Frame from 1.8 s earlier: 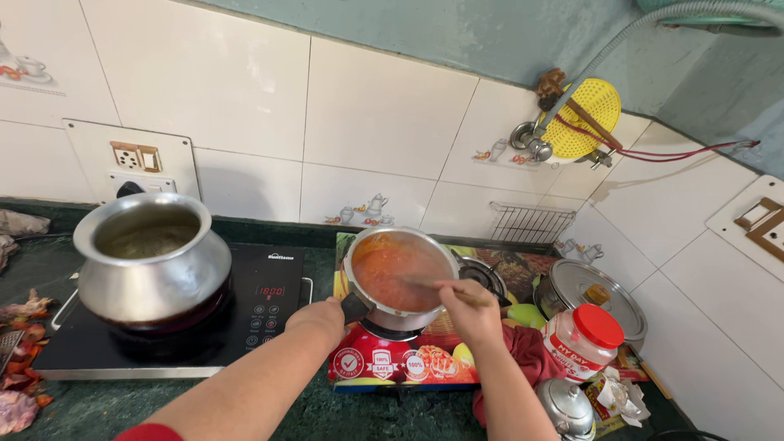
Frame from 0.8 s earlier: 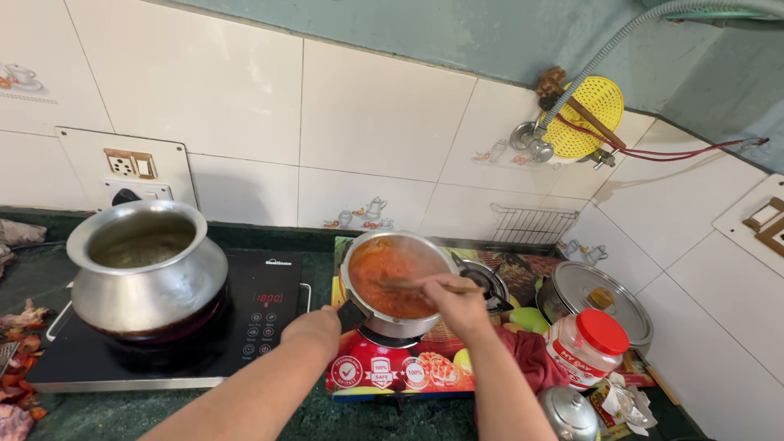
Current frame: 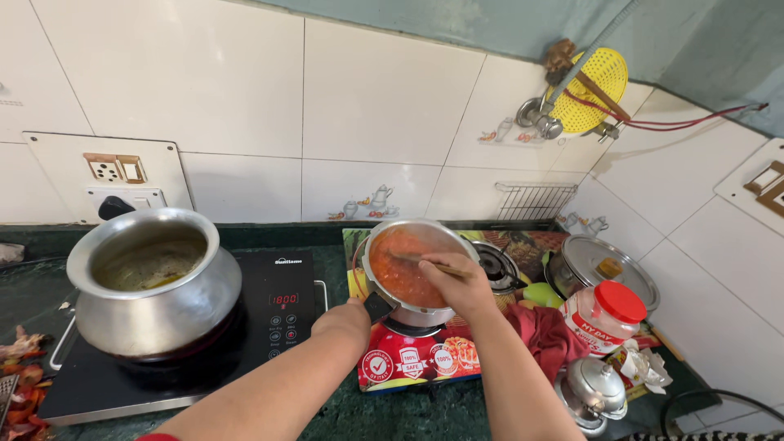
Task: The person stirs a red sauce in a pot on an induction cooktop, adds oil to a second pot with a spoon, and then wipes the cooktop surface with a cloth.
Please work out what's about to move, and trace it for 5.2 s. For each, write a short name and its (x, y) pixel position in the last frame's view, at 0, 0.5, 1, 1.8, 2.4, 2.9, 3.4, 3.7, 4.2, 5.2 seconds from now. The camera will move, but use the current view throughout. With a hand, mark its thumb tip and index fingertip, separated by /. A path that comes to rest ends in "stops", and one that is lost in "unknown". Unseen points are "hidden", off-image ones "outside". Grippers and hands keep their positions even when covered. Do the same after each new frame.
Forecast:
wooden spatula: (431, 265) (442, 259) (469, 281) (434, 258) (445, 258) (456, 250) (482, 258) (473, 254) (427, 254) (473, 262)
left hand: (355, 328)/(355, 316) (350, 334)/(351, 315) (346, 341)/(345, 302) (342, 337)/(343, 307) (347, 331)/(344, 307) (340, 327)/(341, 305) (337, 331)/(341, 304) (339, 335)/(342, 304) (340, 333)/(343, 303) (344, 341)/(347, 306)
right hand: (422, 265)/(421, 261) (435, 258)/(427, 255) (455, 276)/(450, 291) (422, 255)/(430, 263) (435, 247)/(445, 260) (443, 243)/(450, 246) (470, 244)/(478, 262) (466, 242)/(467, 259) (420, 251)/(423, 264) (475, 254)/(465, 258)

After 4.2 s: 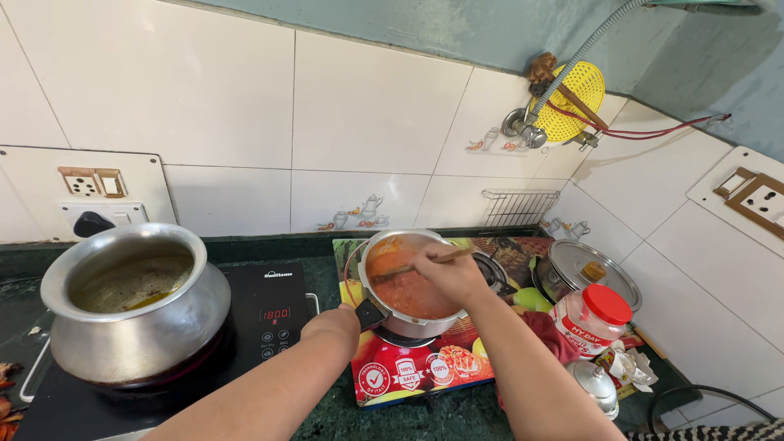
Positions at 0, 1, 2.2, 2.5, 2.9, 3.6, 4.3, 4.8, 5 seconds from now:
wooden spatula: (424, 263) (468, 269) (438, 274) (427, 276) (450, 293) (452, 277) (447, 281) (464, 282) (464, 285)
right hand: (417, 261)/(420, 273) (469, 262)/(459, 266) (429, 276)/(438, 278) (420, 278)/(419, 282) (438, 290)/(437, 292) (442, 272)/(438, 273) (440, 277)/(440, 284) (449, 280)/(447, 288) (455, 283)/(443, 289)

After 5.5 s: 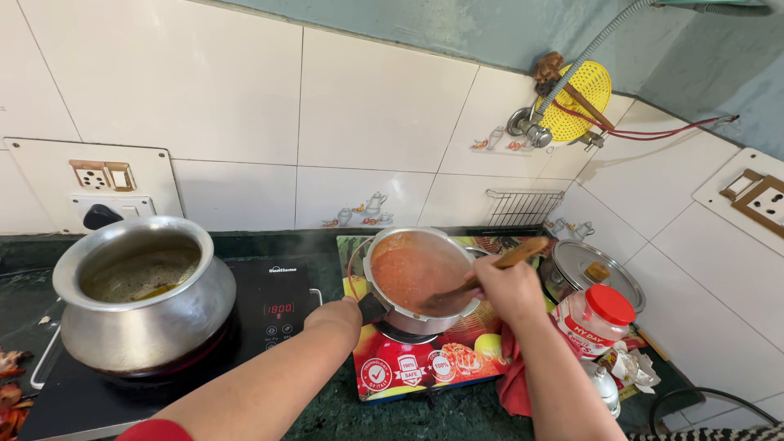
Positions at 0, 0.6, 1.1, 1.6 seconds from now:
wooden spatula: (485, 274) (452, 249) (465, 242) (476, 266)
right hand: (480, 264)/(469, 278) (446, 235)/(442, 253) (445, 235)/(466, 247) (487, 248)/(459, 262)

